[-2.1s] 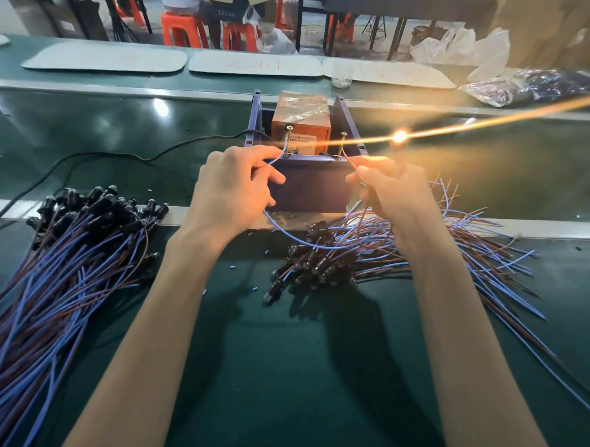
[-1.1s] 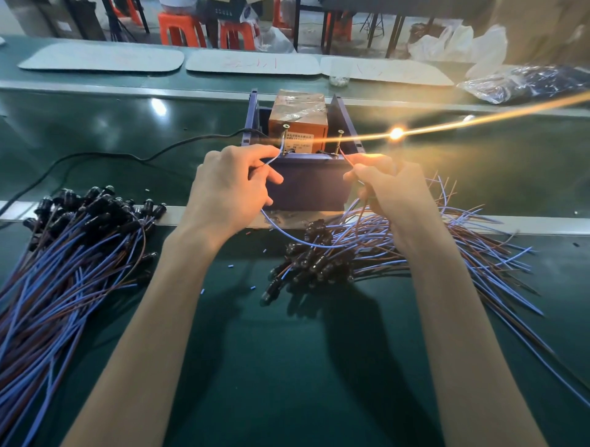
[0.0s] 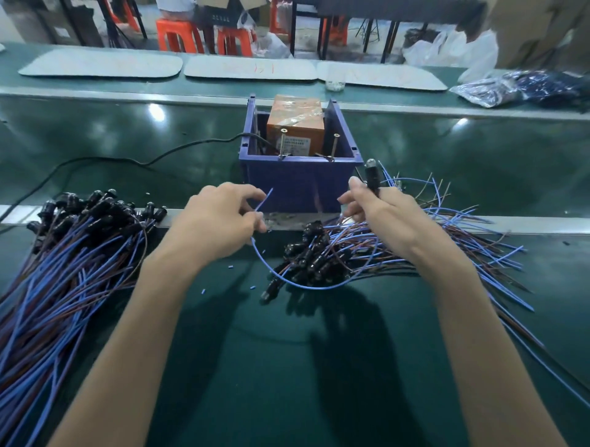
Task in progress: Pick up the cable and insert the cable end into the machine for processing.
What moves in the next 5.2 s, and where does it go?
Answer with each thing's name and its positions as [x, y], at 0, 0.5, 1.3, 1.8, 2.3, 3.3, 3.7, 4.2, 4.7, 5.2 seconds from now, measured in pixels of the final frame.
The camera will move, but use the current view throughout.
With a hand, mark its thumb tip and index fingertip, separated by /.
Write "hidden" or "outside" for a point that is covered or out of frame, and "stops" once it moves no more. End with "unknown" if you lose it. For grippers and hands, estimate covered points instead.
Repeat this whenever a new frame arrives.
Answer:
blue and brown cable with bulb: [334, 286] [364, 193] hidden hidden hidden hidden hidden hidden hidden hidden
blue and brown cable with bulb: hidden hidden hidden [146, 287] [254, 253] [339, 279] [354, 301] [342, 276] [335, 264] [343, 224]
left hand: [256, 212]/[272, 199] [259, 214]/[256, 195] [165, 288]/[167, 265] [198, 272]/[204, 264] [318, 192]/[300, 154] [282, 189]/[291, 181] [311, 219]/[334, 223] [262, 196]/[288, 167] [261, 180]/[280, 183] [249, 163]/[258, 161]
right hand: [348, 177]/[335, 211] [443, 132]/[408, 161] [343, 246]/[309, 208] [330, 220]/[307, 192] [314, 170]/[296, 174] [347, 155]/[331, 173] [333, 178]/[331, 184] [350, 174]/[340, 169] [356, 175]/[342, 171] [384, 165]/[368, 157]

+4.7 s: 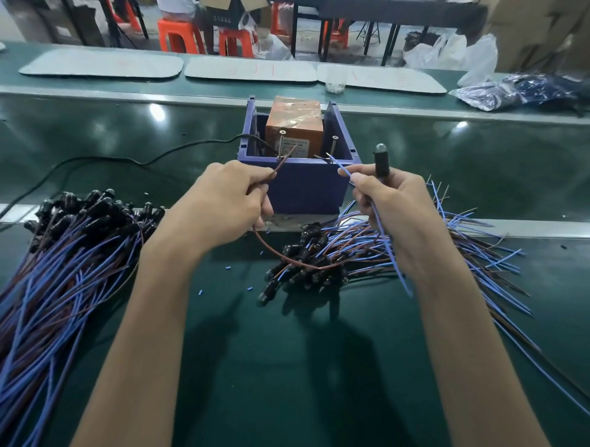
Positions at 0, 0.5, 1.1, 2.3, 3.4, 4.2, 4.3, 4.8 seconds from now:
blue and brown cable with bulb: [332, 266] [341, 226] [330, 244] [284, 293] [330, 249] [329, 253] [329, 253] [324, 258]
left hand: [258, 181]/[278, 185] [247, 164]/[255, 163] [250, 168]/[258, 164] [251, 215]/[257, 222] [256, 178]/[265, 164] [257, 177]/[269, 166] stops
right hand: [353, 177]/[340, 173] [381, 167]/[365, 160] [363, 171]/[351, 163] [259, 256]/[264, 245] [361, 172]/[351, 166] [363, 173]/[351, 164] [365, 174]/[354, 159] [343, 174]/[332, 157]

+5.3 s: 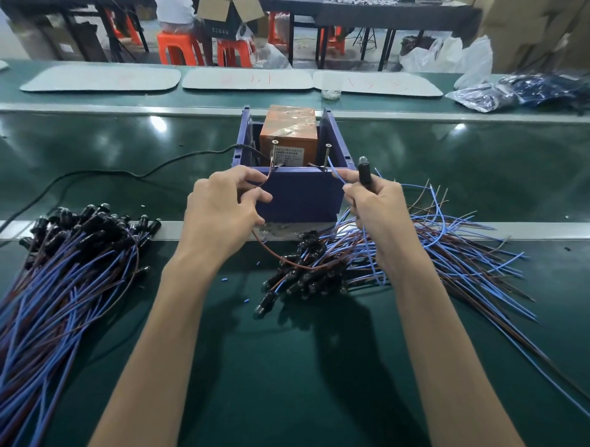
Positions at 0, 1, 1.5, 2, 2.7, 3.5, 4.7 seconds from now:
blue and brown cable with bulb: [327, 266] [329, 287] [374, 180] [520, 63] hidden hidden hidden
blue and brown cable with bulb: hidden hidden hidden hidden hidden [130, 265] [244, 216]
left hand: [255, 190]/[269, 181] [280, 215]/[293, 217] [276, 233]/[274, 241] [265, 257]/[256, 259] [193, 258]/[176, 261] [181, 207]/[187, 194] [250, 170]/[286, 145]
right hand: [348, 185]/[330, 171] [356, 162]/[336, 193] [415, 127]/[381, 145] [403, 131]/[412, 94] [325, 232]/[313, 226] [310, 223]/[300, 220] [304, 174]/[265, 207]

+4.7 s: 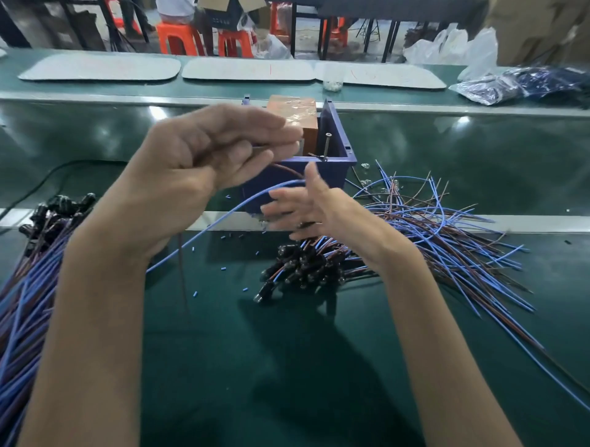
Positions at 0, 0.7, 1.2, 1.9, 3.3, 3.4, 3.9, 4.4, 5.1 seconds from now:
blue and brown cable with bulb: [242, 203] [311, 153] [319, 212] [311, 234] [320, 251] [321, 253] [321, 227] [319, 215] [319, 212]
left hand: [248, 157]/[284, 131] [267, 119]/[331, 177] [236, 122]/[259, 140] [268, 153]/[272, 155] [255, 200]/[294, 191] [257, 198]/[294, 190] [227, 179]/[248, 162] [215, 172]/[238, 166] [213, 171]/[232, 158]
right hand: [303, 163]/[264, 197] [393, 90]/[349, 112] [354, 126]/[347, 150] [343, 153]/[335, 161] [342, 174]/[326, 170] [339, 174]/[321, 170] [367, 171]/[357, 163] [375, 169]/[363, 158] [376, 157]/[361, 163]

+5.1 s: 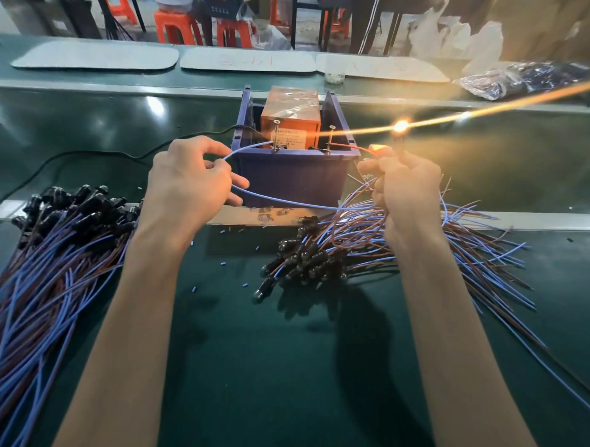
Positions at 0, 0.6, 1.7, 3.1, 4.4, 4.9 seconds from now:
blue and brown cable with bulb: [323, 207] [354, 196] hidden hidden hidden hidden
blue and brown cable with bulb: hidden hidden hidden [290, 136] [350, 204] [325, 248]
left hand: [213, 163]/[234, 150] [186, 189]/[195, 183] [155, 254]/[161, 227] [217, 123]/[252, 134] [324, 183]/[337, 193] [318, 182]/[320, 171]
right hand: [382, 151]/[367, 157] [452, 112]/[430, 110] [334, 214]/[329, 200] [363, 95]/[315, 127] [332, 139]/[325, 163] [330, 145]/[320, 170]

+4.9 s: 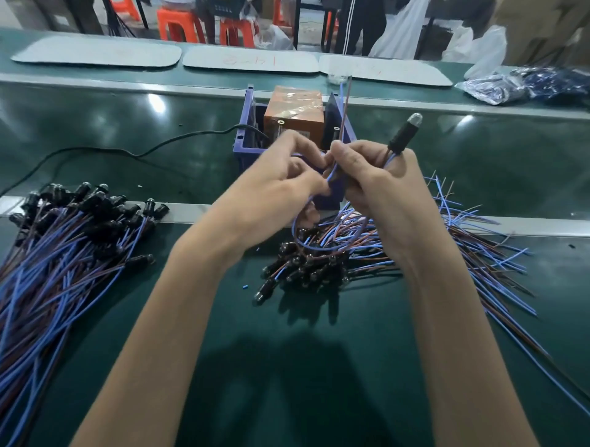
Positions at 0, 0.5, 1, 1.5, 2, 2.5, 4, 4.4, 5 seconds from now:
blue and brown cable with bulb: [327, 250] [322, 275] [330, 271] [337, 257] [343, 254] [340, 239] [332, 249] stops
left hand: [321, 183]/[323, 172] [308, 147]/[316, 160] [292, 148]/[297, 153] [270, 151]/[261, 141] [270, 155]/[288, 150] [245, 149]/[259, 152] [252, 159]/[260, 143] [253, 160]/[261, 145] [249, 160]/[264, 146]
right hand: [333, 147]/[324, 171] [304, 172]/[300, 192] [315, 170]/[308, 187] [342, 150]/[332, 152] [370, 159]/[349, 157] [383, 150]/[370, 145] [370, 164]/[358, 147] [363, 165]/[348, 149] [365, 167]/[348, 152]

